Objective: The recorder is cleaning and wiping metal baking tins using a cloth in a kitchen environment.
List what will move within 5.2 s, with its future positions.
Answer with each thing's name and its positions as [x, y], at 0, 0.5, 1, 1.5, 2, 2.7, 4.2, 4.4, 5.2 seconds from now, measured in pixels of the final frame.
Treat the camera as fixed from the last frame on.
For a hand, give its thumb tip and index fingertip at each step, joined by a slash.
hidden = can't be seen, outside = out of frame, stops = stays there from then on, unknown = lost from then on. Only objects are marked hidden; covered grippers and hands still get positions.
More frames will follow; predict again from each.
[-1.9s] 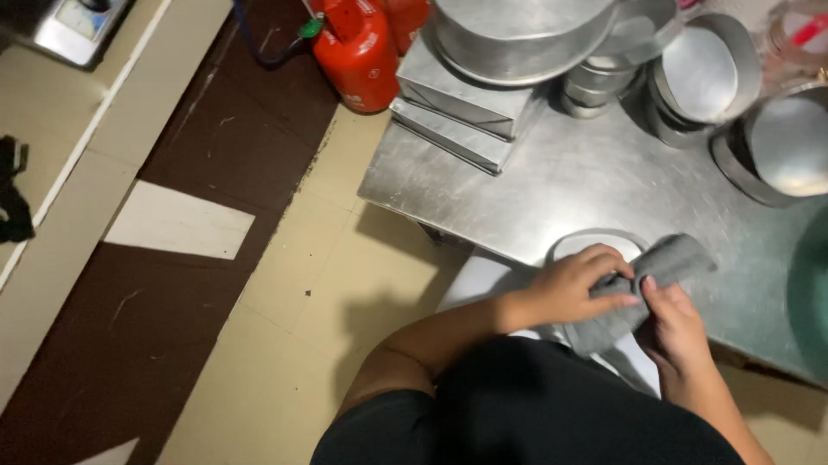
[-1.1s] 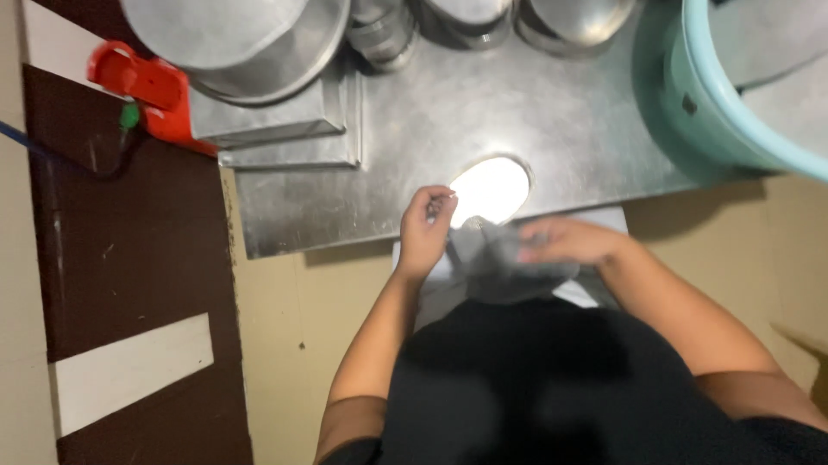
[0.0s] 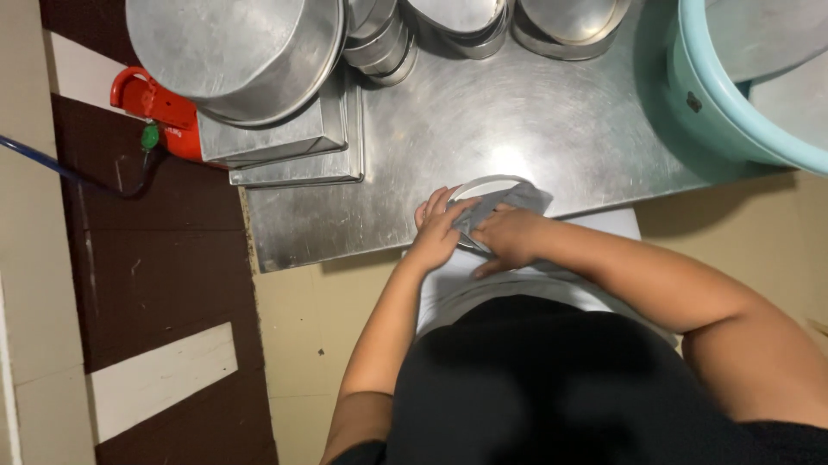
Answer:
grey cloth: [499, 207] [474, 185] [472, 180] [468, 205] [471, 146] [468, 192] [474, 183] stops
small oval metal tin: [492, 209] [483, 196] [484, 190] [479, 198] [485, 165] [491, 178] [492, 185] [484, 185] [480, 189]
left hand: [452, 234]/[475, 202] [452, 200]/[440, 153] [448, 192]/[444, 159] [453, 197]/[446, 163] [463, 210]/[442, 165] [483, 241]/[441, 165] [455, 220]/[453, 165] [439, 203]/[436, 166] [436, 199]/[435, 177]
right hand: [480, 280]/[483, 241] [450, 241]/[456, 207] [446, 235]/[464, 207] [466, 253]/[484, 229] [444, 190]/[472, 168] [452, 239]/[478, 224] [452, 231]/[464, 205] [452, 219]/[466, 179] [458, 217]/[462, 181]

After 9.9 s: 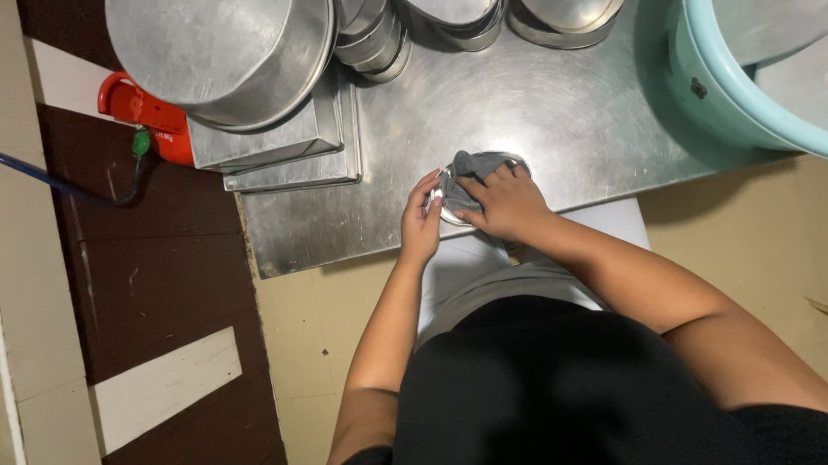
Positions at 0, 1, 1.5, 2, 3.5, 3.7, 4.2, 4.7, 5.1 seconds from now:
grey cloth: [475, 176] [472, 176] [473, 177] [475, 176] [475, 177] [477, 179] [479, 171] [467, 196] [470, 189]
left hand: [439, 198]/[439, 180] [436, 199]/[438, 181] [439, 200]/[440, 181] [442, 198]/[445, 180] [480, 219]/[449, 166] [484, 221]/[449, 165] [482, 225]/[455, 168] [450, 220]/[453, 166] [444, 210]/[454, 170]
right hand: [460, 215]/[464, 179] [460, 214]/[461, 178] [462, 216]/[463, 179] [464, 215]/[464, 182] [475, 181]/[481, 161] [483, 188]/[470, 169] [489, 196]/[478, 188] [478, 212]/[478, 212] [477, 207]/[471, 204]

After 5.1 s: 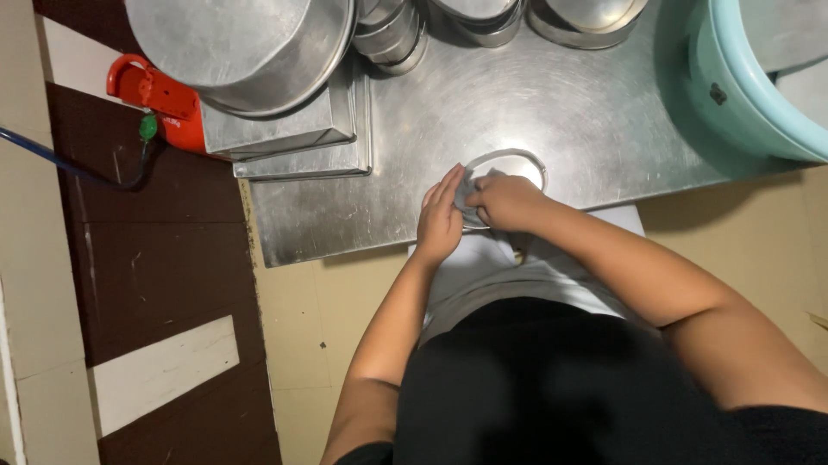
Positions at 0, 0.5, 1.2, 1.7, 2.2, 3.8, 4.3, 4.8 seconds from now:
grey cloth: [475, 191] [507, 197] [495, 184] [508, 182] [483, 201] [505, 168] stops
small oval metal tin: [499, 189] [500, 196] [475, 208] [495, 234] [488, 226] [450, 158] [453, 152] [459, 156]
left hand: [449, 209]/[461, 170] [458, 203]/[470, 190] [441, 204]/[471, 187] [475, 256]/[502, 248] [496, 253]/[503, 213] [482, 198]/[482, 178] [483, 193]/[487, 171] [484, 206]/[489, 181]
right hand: [481, 209]/[475, 205] [529, 220]/[518, 209] [504, 282]/[473, 247] [518, 216]/[510, 173] [503, 252]/[474, 204] unknown

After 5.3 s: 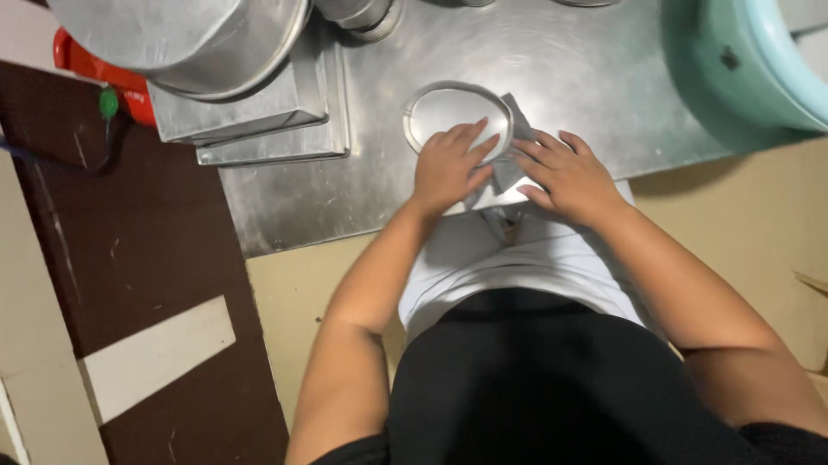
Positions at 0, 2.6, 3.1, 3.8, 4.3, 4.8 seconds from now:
grey cloth: [515, 158] [561, 87] [567, 84] [600, 116] [580, 125] [598, 126]
small oval metal tin: [458, 121] outside stops
small oval metal tin: hidden hidden [824, 2] [597, 69] [397, 235] [444, 204]
right hand: [526, 193]/[515, 157] [577, 120]/[601, 81] [578, 112]/[604, 71] [593, 108]/[591, 99] [639, 157]/[637, 131] [675, 374]/[665, 359]

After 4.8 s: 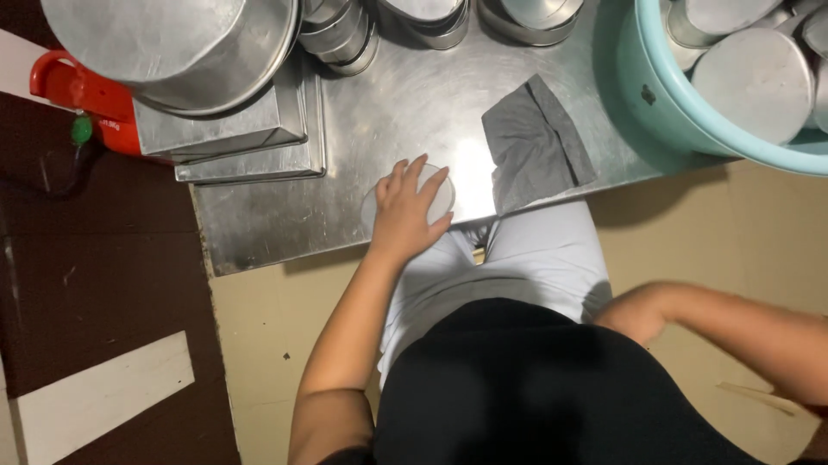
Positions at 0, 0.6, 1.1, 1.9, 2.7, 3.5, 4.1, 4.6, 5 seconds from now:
small oval metal tin: [409, 200] [394, 178] [388, 180] [388, 175] [388, 175] [388, 175] [388, 175] [392, 176] [459, 226]
left hand: [447, 216]/[443, 171] [434, 192]/[433, 150] [432, 188]/[429, 147] [441, 183]/[443, 165] [415, 344]/[421, 335] [408, 302]/[394, 302] [411, 321]/[405, 330] [420, 208]/[393, 144] [480, 276]/[424, 196]
right hand: [619, 360]/[612, 350] [303, 431]/[291, 427] [295, 442]/[288, 428] [357, 392]/[358, 379] [572, 307]/[576, 312] [577, 269]/[591, 271] [576, 289]/[590, 291] [531, 257]/[534, 256] [499, 257]/[478, 235]

